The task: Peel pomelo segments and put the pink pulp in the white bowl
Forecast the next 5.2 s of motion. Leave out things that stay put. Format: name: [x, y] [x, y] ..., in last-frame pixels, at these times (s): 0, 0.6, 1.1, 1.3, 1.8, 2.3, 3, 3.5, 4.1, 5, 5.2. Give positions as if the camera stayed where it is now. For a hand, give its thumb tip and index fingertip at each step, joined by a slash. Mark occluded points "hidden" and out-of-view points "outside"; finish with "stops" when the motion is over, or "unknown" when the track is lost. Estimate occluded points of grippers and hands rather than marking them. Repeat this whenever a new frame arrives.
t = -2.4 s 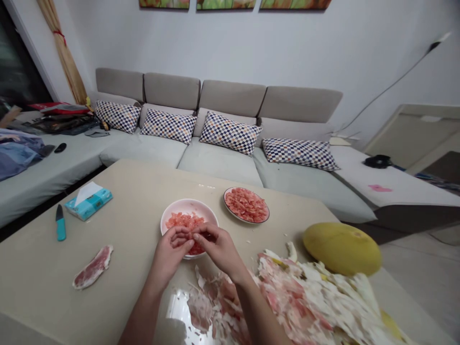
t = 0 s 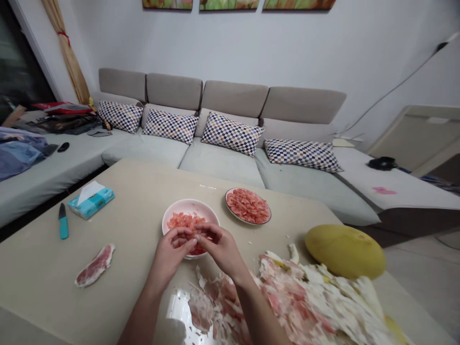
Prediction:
pink pomelo segment: [96, 266] [96, 266] [96, 266] [96, 266] [96, 266] [96, 266] [96, 266] [96, 260] [144, 279] [222, 331] [212, 332]
small piece of pink pulp: [195, 235] [194, 236] [185, 235] [189, 234] [189, 236] hidden hidden hidden hidden hidden hidden
left hand: [196, 239]/[192, 233] [195, 239]/[190, 236] [190, 236]/[187, 231] [189, 235]/[186, 230] [190, 234]/[188, 231] [185, 232]/[186, 222] [148, 226]/[150, 220] [98, 265]/[96, 256] [135, 301]/[139, 265] [225, 344]/[236, 337] outside/[225, 328]
right hand: [195, 235]/[194, 229] [196, 238]/[195, 234] [203, 228]/[201, 221] [192, 237]/[192, 228] [191, 237]/[186, 232] [203, 227]/[197, 221] [197, 214]/[198, 208] [196, 222]/[197, 214] [191, 299]/[187, 270] [242, 334]/[237, 339] [228, 321]/[223, 331]

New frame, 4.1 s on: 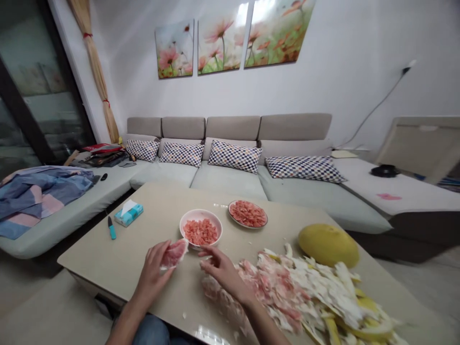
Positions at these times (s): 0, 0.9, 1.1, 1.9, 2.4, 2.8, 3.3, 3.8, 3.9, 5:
pink pomelo segment: [173, 253] [220, 275] [215, 279] [211, 282] [207, 278] [205, 272] [197, 270] [198, 268] [199, 270] [196, 265]
left hand: [169, 265]/[170, 243] [222, 283]/[228, 277] [225, 289]/[223, 278] [214, 274]/[214, 273] [213, 275]/[214, 276] [211, 269]/[213, 267] [197, 256]/[197, 254] [194, 252]/[196, 253] [196, 253]/[198, 255] [191, 249]/[193, 253]
right hand: [202, 261]/[199, 248] [229, 270]/[227, 275] [223, 268]/[221, 276] [217, 263]/[216, 272] [217, 278]/[216, 280] [214, 267]/[214, 270] [236, 256]/[234, 258] [209, 271]/[208, 260] [205, 268]/[201, 270] [202, 279]/[202, 270]

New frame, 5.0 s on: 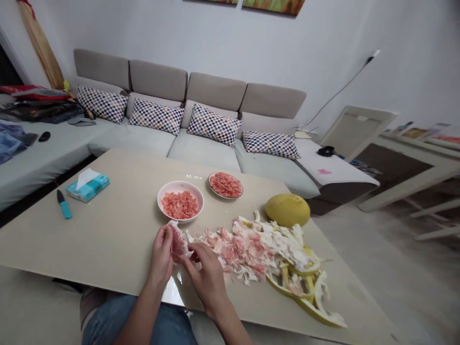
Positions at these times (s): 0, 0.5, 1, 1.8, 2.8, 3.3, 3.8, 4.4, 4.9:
pink pomelo segment: [178, 242] [179, 238] [182, 244] [184, 242] [177, 242] [180, 244] [179, 243] [193, 245] [195, 249]
left hand: [173, 227]/[174, 230] [187, 237]/[178, 226] [181, 237]/[184, 227] [188, 242]/[186, 225] [174, 233]/[179, 220] [177, 247]/[184, 222] [177, 244]/[183, 224] [197, 255]/[198, 226] [194, 255]/[200, 230]
right hand: [185, 256]/[185, 246] [194, 249]/[188, 247] [230, 234]/[224, 231] [196, 255]/[190, 251] [220, 241]/[222, 249] [188, 256]/[181, 257] [191, 251]/[189, 254] [208, 241]/[204, 243] [211, 236]/[207, 238]

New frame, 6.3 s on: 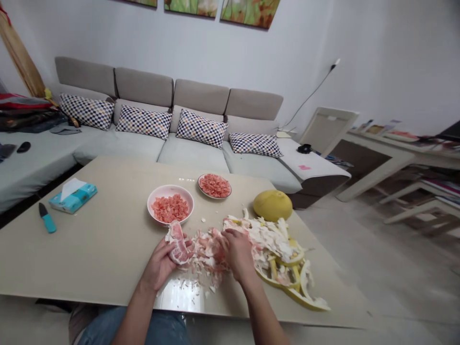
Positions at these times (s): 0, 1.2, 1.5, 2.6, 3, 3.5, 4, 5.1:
pink pomelo segment: [180, 244] [181, 247] [179, 248] [183, 247] [181, 252] [181, 249] [179, 254] [182, 253]
left hand: [176, 243]/[177, 226] [168, 232]/[184, 230] [174, 237]/[185, 228] [192, 252]/[190, 240] [192, 255]/[189, 259] [188, 254]/[189, 255] [181, 259]/[186, 260] [187, 252]/[191, 246]
right hand: [220, 235]/[216, 236] [205, 234]/[199, 230] [183, 238]/[181, 240] [193, 243]/[188, 229] [184, 246]/[183, 251] [188, 244]/[185, 240] [184, 248]/[184, 250] [191, 251]/[188, 246]

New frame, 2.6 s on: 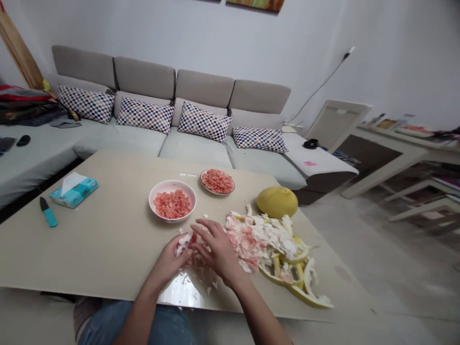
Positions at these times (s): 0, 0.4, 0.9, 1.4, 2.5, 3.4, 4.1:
left hand: [195, 249]/[193, 236] [195, 252]/[192, 256] [190, 251]/[192, 252] [183, 256]/[189, 257] [189, 249]/[193, 243] [191, 250]/[198, 253] [190, 246]/[189, 241]
right hand: [196, 240]/[190, 226] [187, 243]/[185, 247] [191, 241]/[187, 237] [186, 244]/[187, 246] [193, 248]/[190, 243] [200, 248]/[199, 253] [211, 246]/[205, 234]

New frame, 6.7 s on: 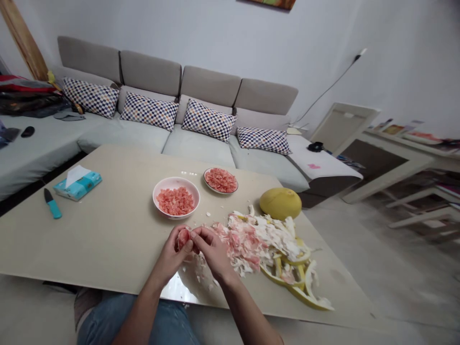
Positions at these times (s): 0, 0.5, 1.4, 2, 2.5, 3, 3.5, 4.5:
pink pomelo segment: [183, 240] [172, 237] [174, 232] [178, 234] [191, 243] [190, 245] [192, 247] [194, 249]
thin pale pomelo membrane: hidden [192, 240] [191, 246] [197, 242] [210, 237] [242, 237] hidden hidden
left hand: [192, 239]/[190, 228] [170, 224]/[176, 224] [184, 233]/[177, 220] [189, 237]/[182, 222] [198, 252]/[197, 234] [194, 249]/[196, 234] [197, 249]/[201, 236] [197, 251]/[201, 238]
right hand: [191, 231]/[191, 241] [205, 232]/[206, 243] [198, 244]/[192, 243] [202, 233]/[201, 237] [221, 225]/[218, 228] [243, 232]/[247, 241] [201, 246]/[198, 244] [204, 240]/[202, 245]

